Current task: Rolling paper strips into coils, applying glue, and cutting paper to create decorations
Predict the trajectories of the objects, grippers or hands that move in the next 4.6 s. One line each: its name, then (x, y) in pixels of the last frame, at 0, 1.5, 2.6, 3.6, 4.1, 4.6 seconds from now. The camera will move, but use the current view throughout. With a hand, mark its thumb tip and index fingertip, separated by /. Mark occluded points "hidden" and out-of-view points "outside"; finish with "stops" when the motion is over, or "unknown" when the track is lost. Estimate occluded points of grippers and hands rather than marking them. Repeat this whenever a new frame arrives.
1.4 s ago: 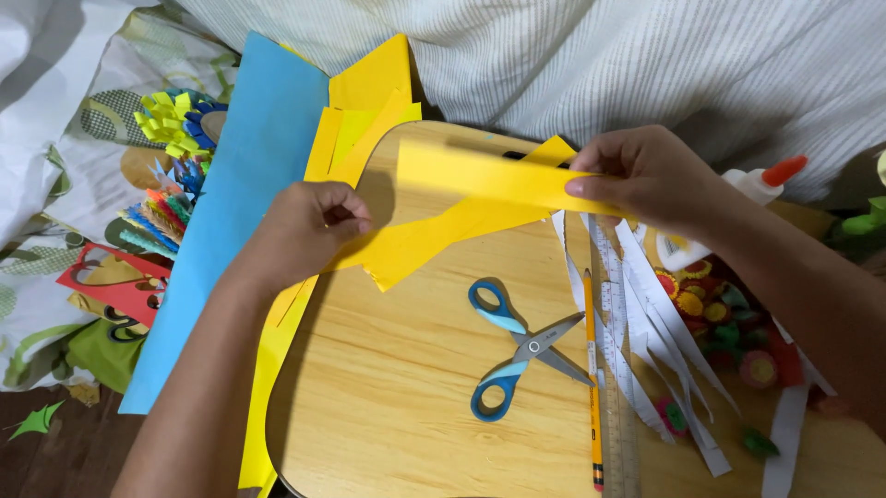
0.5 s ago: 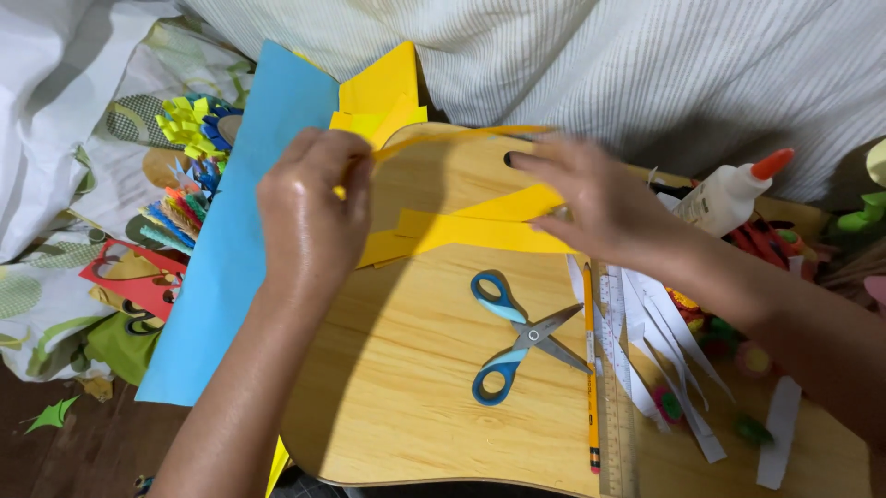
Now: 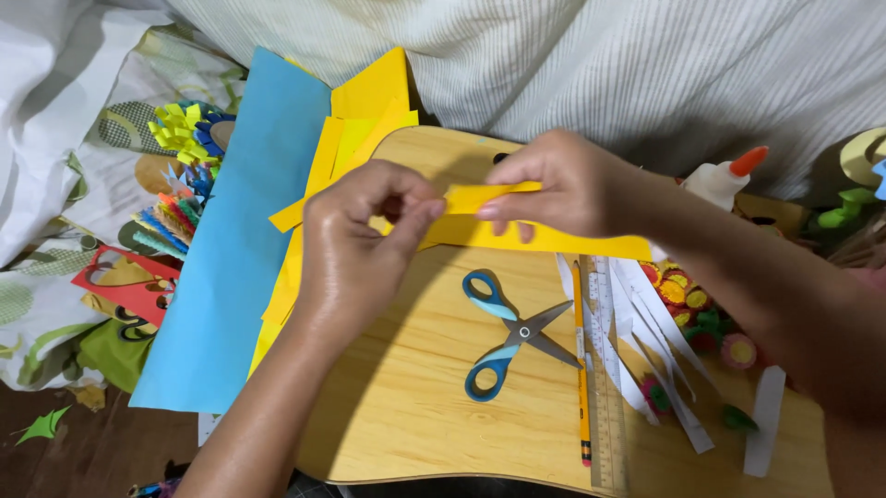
blue-handled scissors: (518, 333) (442, 294) (486, 300) (490, 300) (442, 286) (406, 228)
long yellow paper strip: (468, 201) (552, 245) (554, 268) (560, 270) (555, 254) (575, 171)
left hand: (437, 199)/(421, 216) (423, 371)/(414, 306) (468, 373)/(476, 326) (461, 369)/(480, 315) (426, 352)/(435, 295) (392, 269)/(370, 254)
right hand: (482, 212)/(496, 234) (524, 235)/(510, 244) (527, 268)/(521, 296) (526, 265)/(534, 302) (534, 262)/(520, 280) (555, 154)/(557, 139)

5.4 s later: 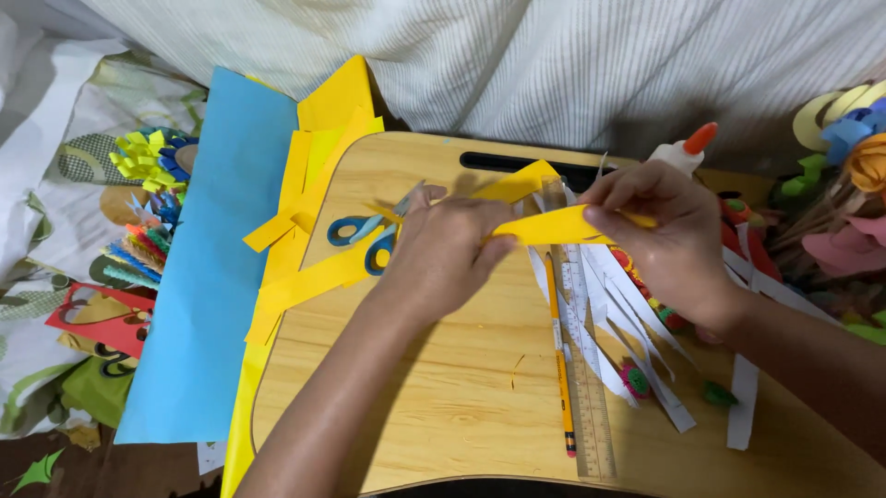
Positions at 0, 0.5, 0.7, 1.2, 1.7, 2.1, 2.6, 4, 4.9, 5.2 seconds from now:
long yellow paper strip: (547, 227) (467, 206) (473, 205) (523, 274) (521, 285) (524, 299) (516, 318) (489, 274) (478, 279) (476, 280)
orange pencil: (561, 353) (562, 357) (598, 355) (605, 351) stops
clear plastic ruler: (581, 329) (581, 334) (609, 328) (522, 215) stops
bunch of white paper strips: (616, 302) (597, 270) (605, 268) (578, 224) stops
left hand: (515, 244)/(511, 222) (441, 211)/(446, 205) (448, 220)/(450, 217) (498, 264)/(491, 282) (415, 274)/(423, 272) (414, 273)/(417, 273) (413, 271)/(423, 271) (414, 256)/(428, 246) (405, 255)/(409, 257) (404, 249)/(410, 261)
right hand: (585, 216)/(615, 214) (544, 366)/(516, 329) (588, 368)/(558, 343) (580, 309)/(578, 252) (592, 283)/(580, 281) (585, 312)/(577, 303) (582, 350)/(602, 342) (506, 278)/(486, 263) (520, 284)/(492, 271) (531, 287)/(500, 275)

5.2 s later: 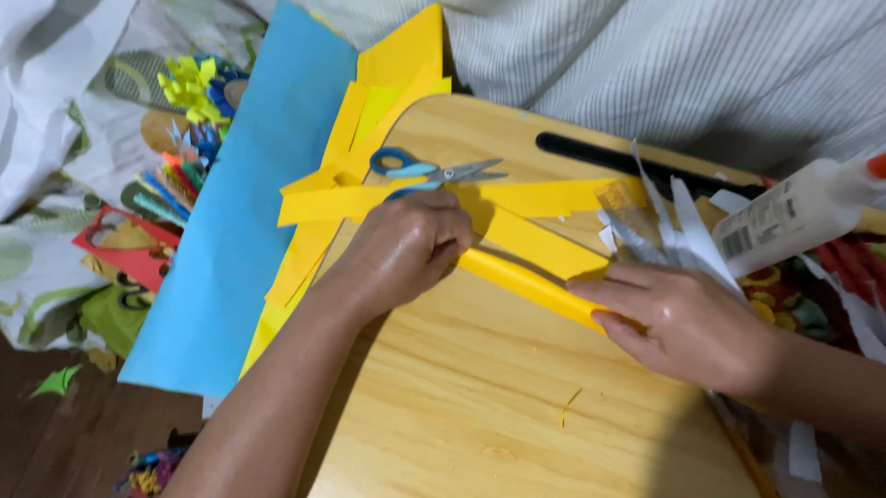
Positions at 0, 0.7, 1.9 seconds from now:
left hand: (457, 236)/(463, 251) (462, 240)/(475, 245) (465, 245)/(451, 265)
right hand: (603, 310)/(567, 288) (614, 324)/(573, 297) (629, 338)/(584, 311)

